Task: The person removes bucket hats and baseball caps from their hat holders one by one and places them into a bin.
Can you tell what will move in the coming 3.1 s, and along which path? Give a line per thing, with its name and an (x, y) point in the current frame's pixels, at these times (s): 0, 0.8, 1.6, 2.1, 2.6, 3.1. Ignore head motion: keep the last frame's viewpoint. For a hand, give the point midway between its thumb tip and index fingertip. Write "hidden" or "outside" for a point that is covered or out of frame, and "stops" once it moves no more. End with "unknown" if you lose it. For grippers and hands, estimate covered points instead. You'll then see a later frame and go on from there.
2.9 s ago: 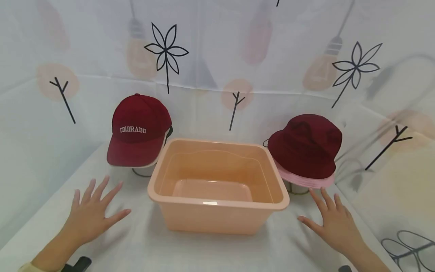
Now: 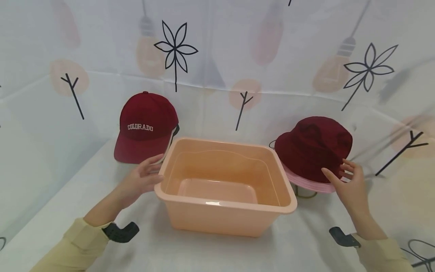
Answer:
right hand: (342, 166) (349, 151) (350, 144) (352, 141) (349, 140) (354, 137)

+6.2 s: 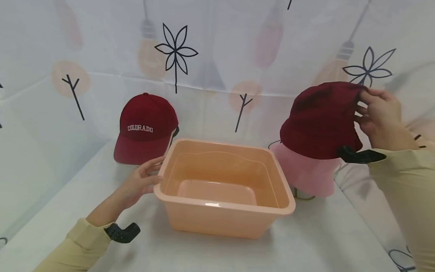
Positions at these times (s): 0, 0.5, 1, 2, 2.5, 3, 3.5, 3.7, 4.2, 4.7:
dark red bucket hat: hidden hidden (287, 126) (255, 139) (243, 152) (233, 161) (222, 169) (218, 172) (209, 177) (208, 183)

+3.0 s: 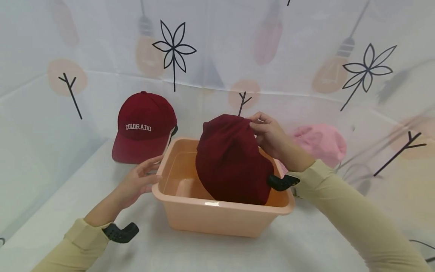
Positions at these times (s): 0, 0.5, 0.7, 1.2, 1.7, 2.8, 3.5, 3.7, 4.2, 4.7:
dark red bucket hat: (232, 160) (221, 169) (217, 172) (208, 176) (207, 182) (207, 185) (214, 184) stops
right hand: (255, 122) (237, 136) (233, 144) (229, 160) (227, 172) (228, 182) (233, 163) (239, 161) (262, 165) (279, 175)

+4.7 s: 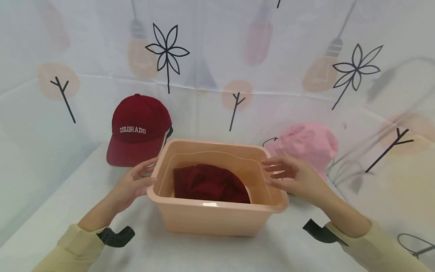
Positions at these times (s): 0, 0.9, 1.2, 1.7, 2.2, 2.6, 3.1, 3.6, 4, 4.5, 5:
pink bucket hat: (305, 148) (305, 148) (305, 148) (305, 148) (305, 148) (305, 148) (305, 148) (305, 148) (297, 155) (300, 153) (304, 147)
right hand: (272, 174) (297, 181) (302, 177) (311, 170) (320, 163) (326, 159) (331, 153) (328, 149) (330, 150) (340, 145) (349, 134)

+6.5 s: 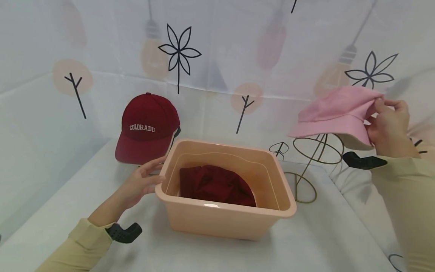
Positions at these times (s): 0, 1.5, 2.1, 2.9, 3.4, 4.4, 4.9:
pink bucket hat: (338, 115) (286, 124) (266, 152) (239, 161) (230, 161) (213, 177) (211, 179)
right hand: (387, 96) (338, 95) (310, 115) (274, 129) (259, 133) (227, 176) (213, 195)

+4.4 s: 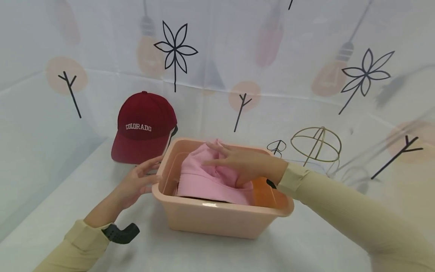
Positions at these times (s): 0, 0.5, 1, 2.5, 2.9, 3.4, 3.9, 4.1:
pink bucket hat: (211, 176) (209, 178) (206, 184) (216, 181) stops
right hand: (224, 175) (211, 194) (207, 199) (238, 168) (259, 166) (277, 171) (284, 173) (286, 172)

